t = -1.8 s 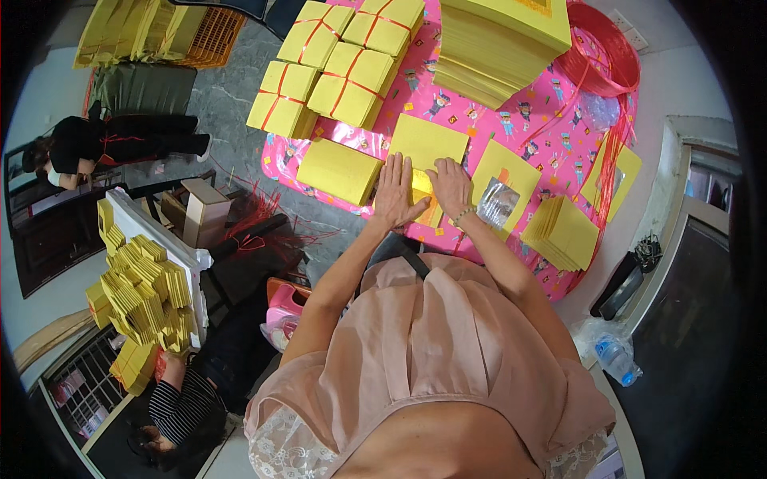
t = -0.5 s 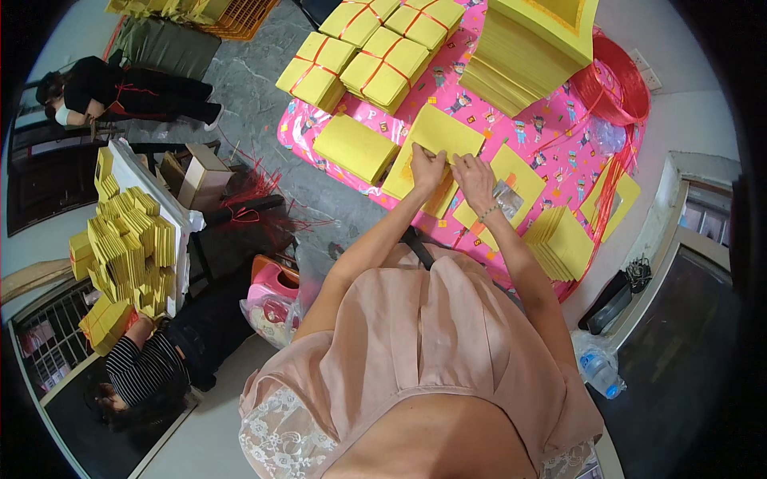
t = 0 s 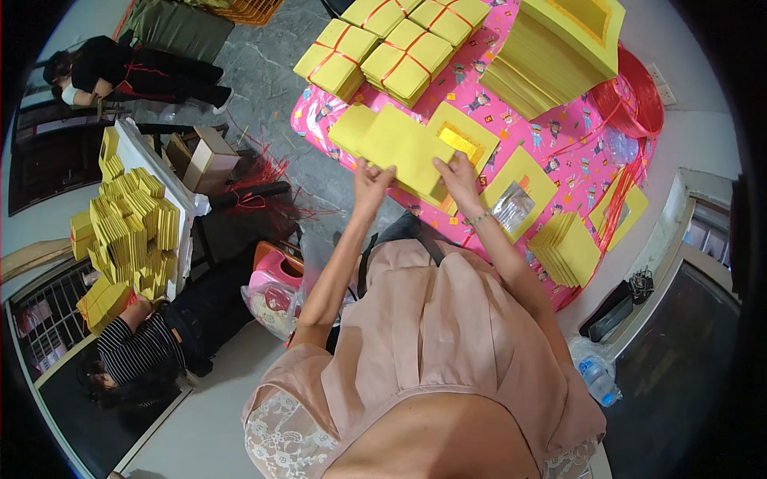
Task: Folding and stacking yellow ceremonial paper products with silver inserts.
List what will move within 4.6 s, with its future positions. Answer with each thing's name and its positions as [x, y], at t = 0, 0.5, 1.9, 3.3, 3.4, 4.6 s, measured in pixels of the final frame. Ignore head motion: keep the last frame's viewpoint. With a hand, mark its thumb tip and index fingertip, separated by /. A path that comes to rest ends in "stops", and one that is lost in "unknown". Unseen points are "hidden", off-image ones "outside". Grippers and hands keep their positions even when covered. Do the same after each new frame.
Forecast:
yellow paper with gold foil: [405, 148] [366, 139] stops
left hand: [395, 165]/[383, 155] [354, 150]/[345, 147] [398, 167]/[393, 146] [427, 201]/[431, 188] [428, 200]/[432, 188] [452, 180]/[468, 151]
right hand: [435, 158]/[447, 149] [392, 147]/[402, 143] [445, 217]/[449, 198] [448, 201]/[454, 200] [447, 201]/[454, 198] [477, 131]/[487, 122]

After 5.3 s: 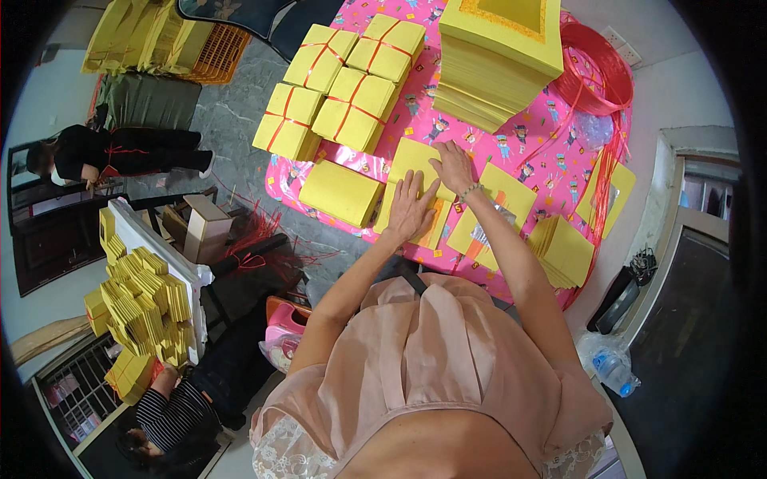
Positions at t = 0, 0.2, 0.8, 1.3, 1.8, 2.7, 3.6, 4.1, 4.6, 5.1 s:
yellow paper with gold foil: [422, 166] [421, 166] [428, 167] [428, 167] [428, 167] [426, 168] [402, 191] [334, 190] [338, 193] [339, 194]
left hand: [433, 212]/[438, 180] [432, 214]/[437, 181] [432, 219]/[434, 185] [434, 222]/[428, 183] [431, 222]/[414, 183] [429, 222]/[413, 182] [399, 206]/[391, 195] [331, 198]/[323, 197] [336, 203]/[325, 201] [336, 207]/[307, 193]
right hand: [432, 161]/[436, 146] [431, 162]/[434, 146] [436, 196]/[440, 191] [435, 195]/[439, 192] [427, 192]/[439, 190] [438, 201]/[446, 185] [438, 190]/[446, 178] [361, 182]/[366, 179] [366, 189]/[376, 185] [383, 194]/[394, 188]

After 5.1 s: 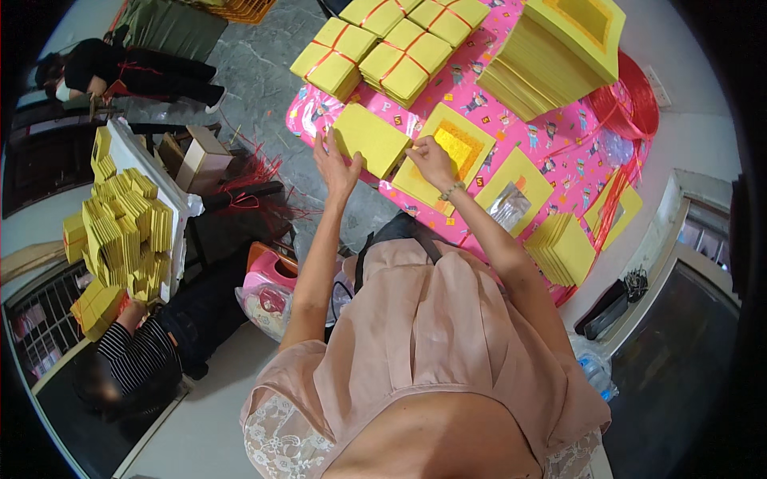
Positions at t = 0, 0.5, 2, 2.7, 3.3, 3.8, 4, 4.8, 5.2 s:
yellow paper with gold foil: [451, 148] [451, 148] [448, 154] [458, 143] [454, 136] [453, 137] [455, 135] stops
left hand: [356, 153]/[330, 133] [376, 157]/[351, 128] [423, 200]/[428, 188] [444, 187]/[459, 162] unknown
right hand: [408, 152]/[418, 149] [440, 213]/[448, 199] [446, 201]/[450, 201] [473, 155]/[478, 148] [462, 133]/[472, 123] [460, 134]/[467, 124] [460, 134]/[467, 123] [456, 162]/[461, 162] [454, 166]/[460, 162]

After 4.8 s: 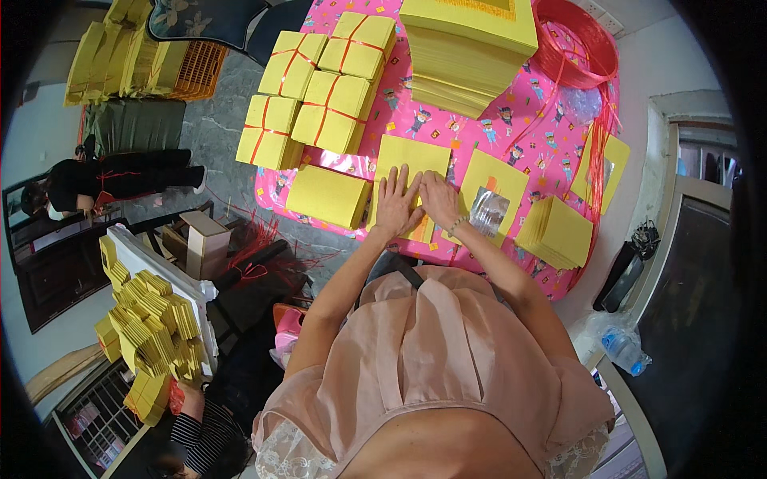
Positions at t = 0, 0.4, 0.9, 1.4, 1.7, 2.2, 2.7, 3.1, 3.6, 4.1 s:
yellow paper with gold foil: [413, 160] [413, 159] [413, 161] [414, 161] [414, 160] [413, 161] [403, 165] [324, 192] stops
right hand: [422, 185]/[427, 182] [422, 189]/[427, 183] [416, 186]/[426, 182] [414, 188]/[425, 183] [415, 189]/[426, 180] [428, 191]/[430, 182] [438, 180]/[448, 174] [359, 190]/[364, 192] [357, 198]/[363, 202] [359, 198]/[366, 201]

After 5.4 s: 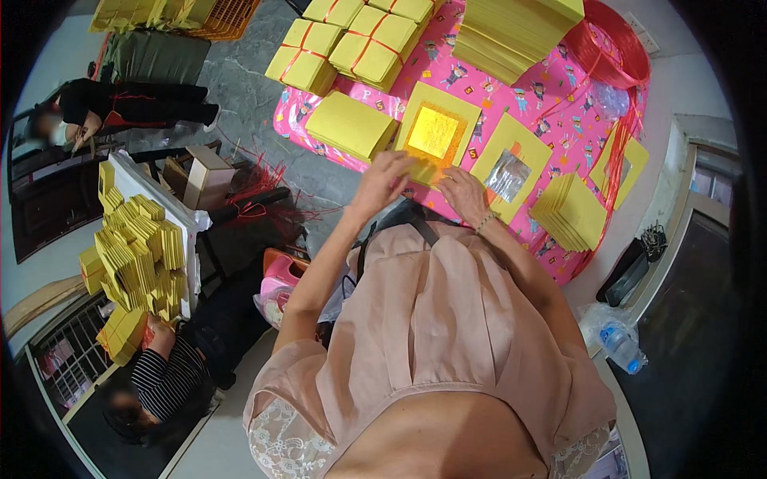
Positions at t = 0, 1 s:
left hand: [402, 175]/[407, 154] [413, 182]/[419, 167]

